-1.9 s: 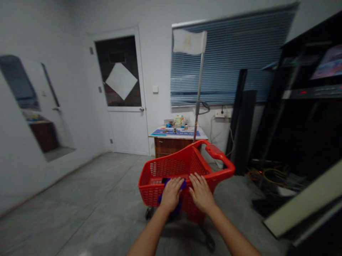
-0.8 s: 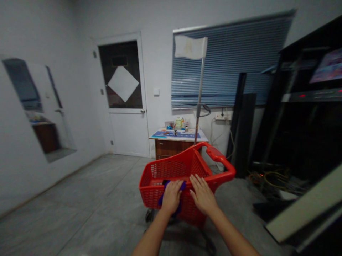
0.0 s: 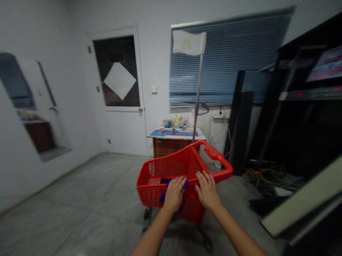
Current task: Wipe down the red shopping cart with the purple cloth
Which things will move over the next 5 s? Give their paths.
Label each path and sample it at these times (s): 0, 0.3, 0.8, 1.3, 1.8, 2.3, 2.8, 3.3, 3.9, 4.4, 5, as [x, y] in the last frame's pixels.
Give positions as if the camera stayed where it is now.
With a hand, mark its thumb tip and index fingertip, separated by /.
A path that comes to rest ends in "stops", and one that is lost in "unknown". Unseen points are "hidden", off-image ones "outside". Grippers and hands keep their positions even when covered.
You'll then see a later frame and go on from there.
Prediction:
purple cloth: [173, 195] [180, 197] [181, 197] [181, 197] [181, 197] [182, 196] [171, 194] [183, 196] [183, 195] [183, 193] [187, 193]
left hand: [181, 189]/[186, 179] [187, 188]/[192, 178] [187, 187]/[192, 178] [187, 187]/[192, 178] [188, 186]/[192, 178] [189, 186]/[192, 177] [177, 188]/[182, 179] [189, 186]/[193, 177] [189, 186]/[194, 177] [191, 186]/[197, 177] [195, 182]/[197, 175]
right hand: [197, 185]/[196, 174] [197, 185]/[196, 173] [196, 185]/[196, 173] [196, 185]/[196, 174] [196, 185]/[196, 173] [195, 185]/[195, 173] [205, 183]/[204, 170] [205, 182]/[204, 169] [203, 183]/[204, 170] [204, 183]/[205, 170] [201, 184]/[205, 171]

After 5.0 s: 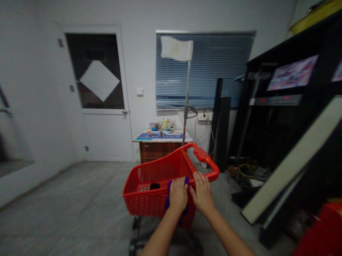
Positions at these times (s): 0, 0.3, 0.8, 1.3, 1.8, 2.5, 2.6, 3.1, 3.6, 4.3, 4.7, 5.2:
purple cloth: [177, 198] [180, 201] [184, 198] [185, 198] [178, 199] [189, 199] [187, 199] [187, 199] [188, 198] [173, 200] [183, 197] [176, 196]
left hand: [184, 186]/[186, 178] [185, 187]/[188, 179] [190, 187]/[193, 176] [193, 187]/[196, 177] [186, 189]/[190, 178] [196, 184]/[198, 176] [194, 185]/[196, 177] [195, 186]/[197, 177] [196, 185]/[198, 175] [178, 186]/[181, 179] [189, 186]/[192, 176] [183, 182]/[185, 174]
right hand: [190, 187]/[193, 173] [194, 188]/[195, 174] [199, 184]/[200, 172] [201, 184]/[199, 173] [205, 178]/[200, 171] [206, 179]/[200, 172] [206, 180]/[200, 173] [206, 180]/[200, 172] [210, 179]/[206, 171] [209, 182]/[205, 171] [206, 183]/[201, 173] [196, 184]/[191, 174]

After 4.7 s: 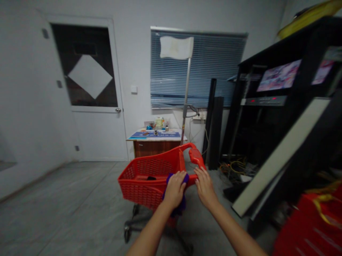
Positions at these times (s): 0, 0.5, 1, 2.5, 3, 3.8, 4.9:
red shopping cart: [163, 181] [162, 179] [164, 176] [164, 176] [165, 176] [167, 173] [170, 173]
purple cloth: [176, 193] [169, 193] [165, 194] [170, 195] [167, 195] [161, 194] [160, 195]
left hand: [182, 183]/[185, 173] [176, 179]/[178, 172] [170, 177]/[173, 171] [176, 180]/[179, 173] [174, 180]/[176, 173] [166, 178]/[168, 171] [165, 178]/[168, 172]
right hand: [198, 179]/[194, 170] [188, 180]/[184, 171] [186, 181]/[183, 169] [188, 181]/[184, 170] [189, 177]/[186, 166] [179, 179]/[177, 169] [178, 178]/[177, 167]

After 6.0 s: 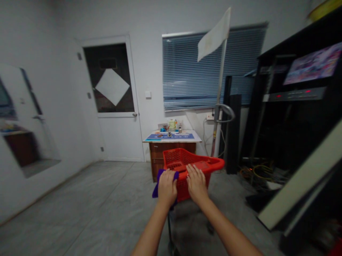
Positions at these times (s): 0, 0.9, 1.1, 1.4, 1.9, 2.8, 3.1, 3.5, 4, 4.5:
purple cloth: [164, 186] [164, 186] [165, 188] [163, 187] [161, 187] [162, 185] [166, 188] [169, 186] [168, 184] [170, 183]
left hand: [173, 179]/[175, 172] [172, 179]/[175, 171] [178, 178]/[181, 170] [170, 179]/[173, 171] [170, 176]/[173, 170] [173, 174]/[175, 169] [175, 174]/[177, 169] [179, 173]/[180, 166] [180, 175]/[182, 167] [184, 173]/[185, 166]

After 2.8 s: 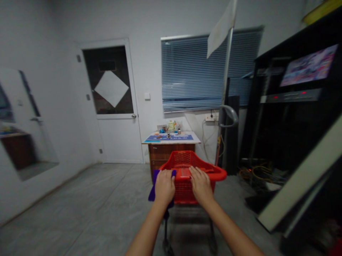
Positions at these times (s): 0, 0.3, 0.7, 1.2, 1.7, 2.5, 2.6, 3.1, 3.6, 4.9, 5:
red shopping cart: [189, 177] [188, 177] [186, 176] [184, 176] [185, 176] [184, 176] [184, 176] [183, 177] [181, 177] [176, 177] [176, 177]
purple cloth: [161, 188] [165, 190] [168, 188] [167, 187] [169, 185] [170, 188] [171, 188] [171, 188] [171, 188] [168, 190] [169, 190]
left hand: [172, 176]/[174, 171] [174, 176]/[176, 171] [178, 175]/[179, 168] [179, 177]/[181, 169] [183, 175]/[184, 168] [181, 175]/[182, 168] [184, 175]/[185, 168] [184, 173]/[184, 167] [183, 175]/[182, 168] [178, 177]/[179, 169] [177, 177]/[178, 169]
right hand: [193, 177]/[189, 168] [193, 176]/[188, 168] [188, 176]/[184, 168] [192, 176]/[189, 167] [192, 176]/[189, 167] [200, 179]/[194, 171] [199, 179]/[194, 171] [197, 179]/[192, 171] [197, 181]/[190, 172] stops

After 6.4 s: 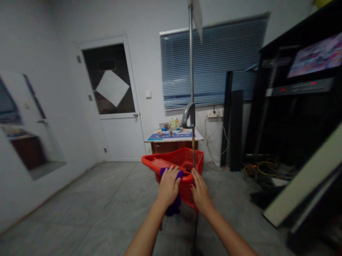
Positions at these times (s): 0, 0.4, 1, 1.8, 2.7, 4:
red shopping cart: [178, 174] [178, 174] [178, 174] [179, 174] [181, 172] [174, 182]
purple cloth: [172, 192] [171, 193] [164, 191] [163, 192] [156, 192] [134, 190]
left hand: [177, 178]/[181, 170] [177, 180]/[181, 171] [171, 176]/[174, 168] [169, 179]/[172, 171] [160, 176]/[163, 169] [148, 180]/[149, 173]
right hand: [191, 184]/[192, 171] [189, 184]/[188, 171] [186, 184]/[185, 171] [176, 184]/[173, 172] [179, 176]/[178, 168] [160, 185]/[160, 175]

